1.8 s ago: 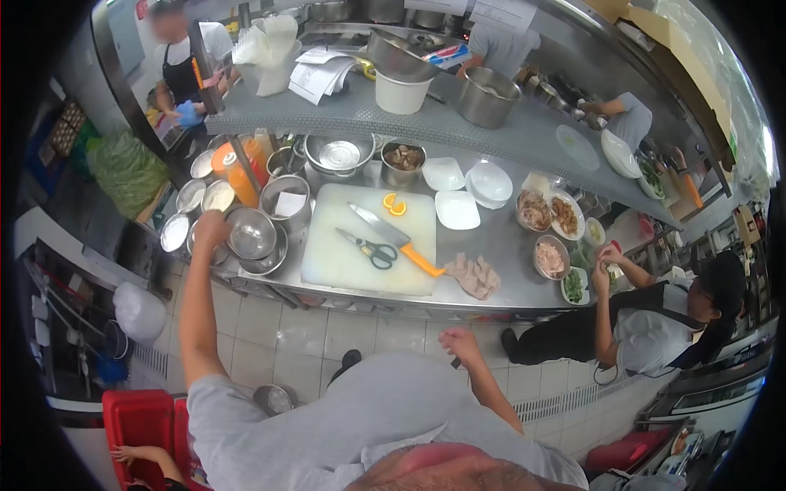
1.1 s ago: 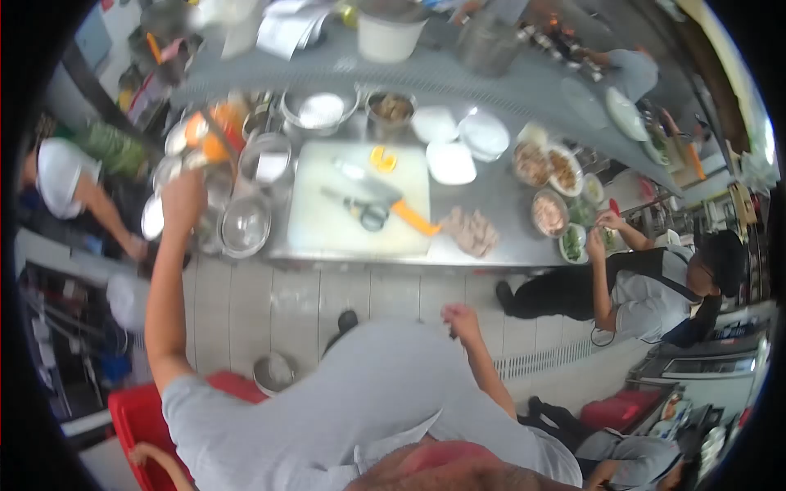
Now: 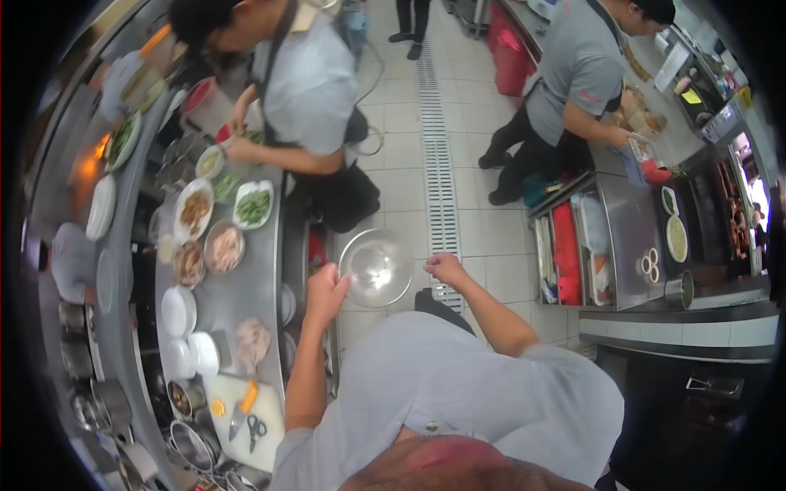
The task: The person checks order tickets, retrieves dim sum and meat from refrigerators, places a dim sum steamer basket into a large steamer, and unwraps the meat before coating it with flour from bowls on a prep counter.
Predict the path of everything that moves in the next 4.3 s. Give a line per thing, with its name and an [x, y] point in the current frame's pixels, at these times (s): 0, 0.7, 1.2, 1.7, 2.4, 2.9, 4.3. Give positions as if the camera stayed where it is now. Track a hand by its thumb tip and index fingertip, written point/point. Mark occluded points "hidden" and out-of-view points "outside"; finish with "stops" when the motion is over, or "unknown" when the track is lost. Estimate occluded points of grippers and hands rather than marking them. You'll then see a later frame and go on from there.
small steel mixing bowl: [376, 268] [483, 65] [451, 14] [431, 1] outside outside outside
left hand: [346, 277]/[334, 284] [464, 66]/[452, 70] [435, 15]/[432, 19] [418, 1]/[416, 3] outside outside outside
right hand: [425, 268]/[430, 269] [455, 136]/[459, 140] [462, 87]/[467, 92] [465, 38]/[468, 43] outside outside outside

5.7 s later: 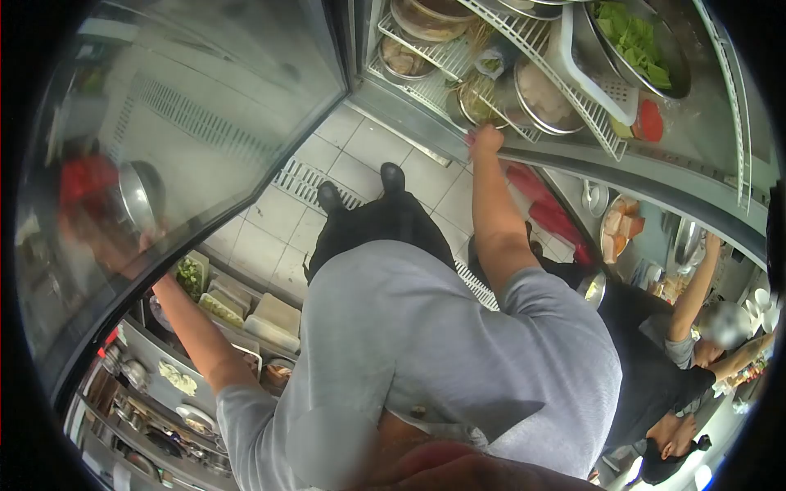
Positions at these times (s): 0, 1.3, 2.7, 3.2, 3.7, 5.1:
small steel mixing bowl: [140, 199] [136, 193] [137, 197] [132, 206] [127, 234] [322, 193]
glass refrigerator door: [172, 153] [162, 144] [169, 141] [188, 140] [188, 149] [177, 103]
steel bowl of shredded vegetables: [481, 101] [438, 79] [410, 57] stops
left hand: [148, 231]/[155, 220] [123, 222]/[128, 210] [122, 231]/[126, 218] [122, 236]/[126, 222] [124, 260]/[126, 246] [300, 211]/[300, 207]
right hand: [484, 122]/[479, 122] [445, 95]/[442, 98] [498, 111]/[497, 108] [479, 100]/[491, 97] [465, 105]/[474, 94] [502, 115]/[505, 111]

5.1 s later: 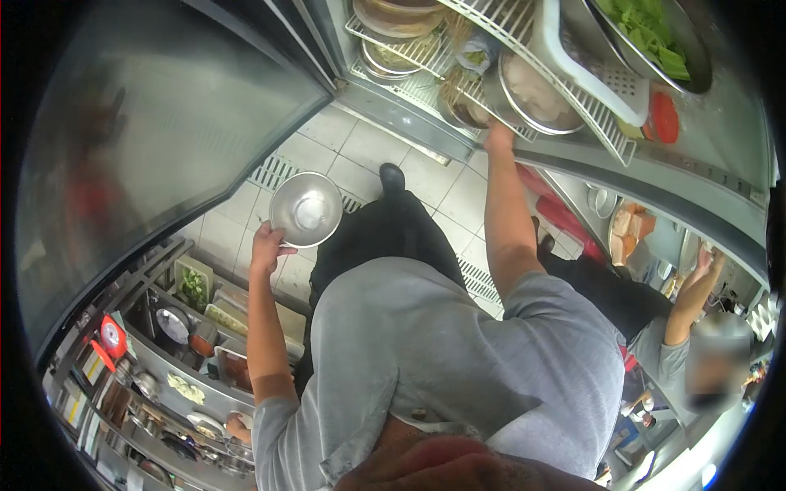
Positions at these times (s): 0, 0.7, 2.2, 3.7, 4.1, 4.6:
small steel mixing bowl: [306, 209] [367, 173] [326, 185] [468, 241] [510, 256] [514, 278]
glass refrigerator door: [154, 141] [154, 141] [154, 141] [123, 140] [155, 262] [322, 9]
plastic-wrapped meat: [472, 112] [383, 179] [328, 184] [468, 241] [510, 256] [515, 278]
left hand: [284, 230]/[285, 225] [336, 185]/[338, 178] [287, 202]/[292, 188] [149, 268]/[156, 255] [269, 333]/[268, 322] [471, 296]/[469, 284]
right hand: [497, 111]/[501, 106] [413, 186]/[405, 184] [356, 211]/[369, 203] [476, 267]/[472, 263] [514, 279]/[510, 273] [515, 299]/[512, 293]

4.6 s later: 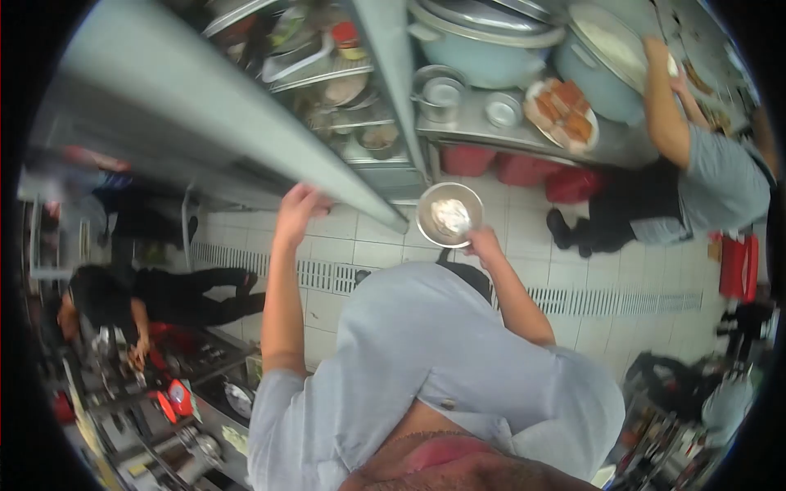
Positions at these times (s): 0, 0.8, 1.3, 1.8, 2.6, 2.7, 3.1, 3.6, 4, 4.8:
small steel mixing bowl: [450, 215] [284, 204] [176, 228] [153, 243] hidden hidden hidden hidden hidden hidden
glass refrigerator door: [227, 123] outside stops
plastic-wrapped meat: [451, 215] [284, 204] [178, 229] [154, 242] hidden hidden hidden hidden hidden hidden
solid gray refrigerator door: hidden [165, 178] [144, 158] [100, 180] [85, 233] [86, 234] [90, 238] [85, 230] [83, 236] [80, 227]
left hand: [318, 192]/[323, 191] [258, 221]/[265, 223] [168, 250]/[170, 247] [154, 260]/[156, 258] [141, 276]/[144, 274] [143, 279]/[146, 277] [149, 288]/[152, 283] [146, 282]/[150, 277] [140, 274]/[143, 270] [130, 269]/[132, 266]
right hand: [466, 234]/[465, 233] [306, 204]/[305, 205] [171, 159]/[177, 129] [148, 197]/[147, 192] unknown

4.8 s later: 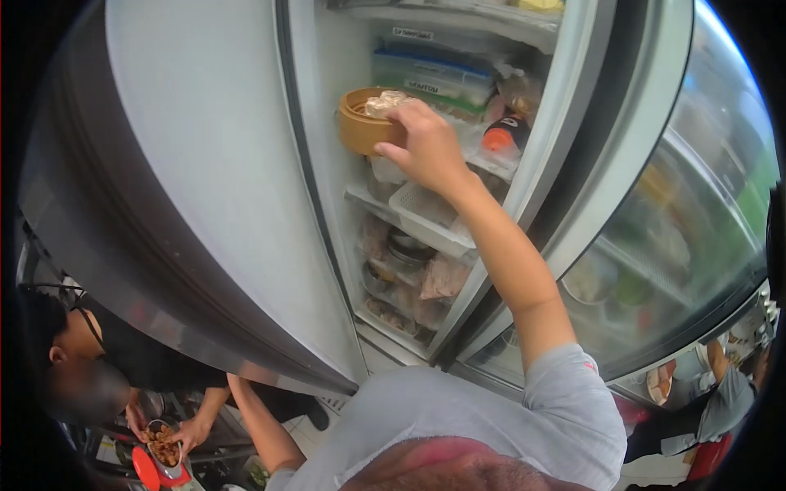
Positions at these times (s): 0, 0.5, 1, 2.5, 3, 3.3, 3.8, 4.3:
small steel mixing bowl: hidden hidden hidden hidden [343, 344] [387, 336] [418, 311] [491, 272]
plastic-wrapped meat: hidden hidden hidden hidden [348, 347] [390, 340] [419, 318] [491, 276]
solid gray refrigerator door: [203, 196] [182, 186] [169, 187] hidden [367, 211] [367, 211] hidden hidden
bamboo dim sum steamer basket: [375, 120] [371, 103] [379, 101] [379, 101] hidden hidden hidden hidden
bamboo steamer basket with four dumplings: hidden hidden hidden hidden [592, 359] [592, 391] [590, 388] [626, 334]
left hand: [240, 333]/[240, 327] [246, 362]/[243, 356] [247, 355]/[247, 351] unknown
right hand: [384, 146]/[391, 116] [361, 83]/[367, 72] outside unknown

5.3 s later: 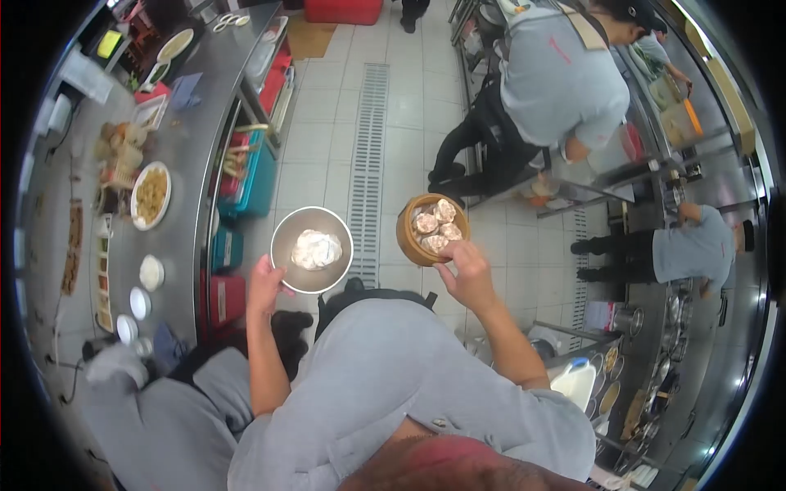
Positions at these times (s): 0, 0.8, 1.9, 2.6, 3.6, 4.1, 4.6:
small steel mixing bowl: [312, 249] [327, 22] outside outside outside outside outside
plastic-wrapped meat: [316, 249] [331, 23] outside outside outside outside outside
bamboo steamer basket with four dumplings: [434, 228] [423, 2] outside outside outside outside outside
left hand: [286, 267]/[287, 259] [313, 22]/[313, 23] outside outside outside outside outside
right hand: [444, 269]/[450, 260] [421, 14]/[427, 9] outside outside outside outside outside

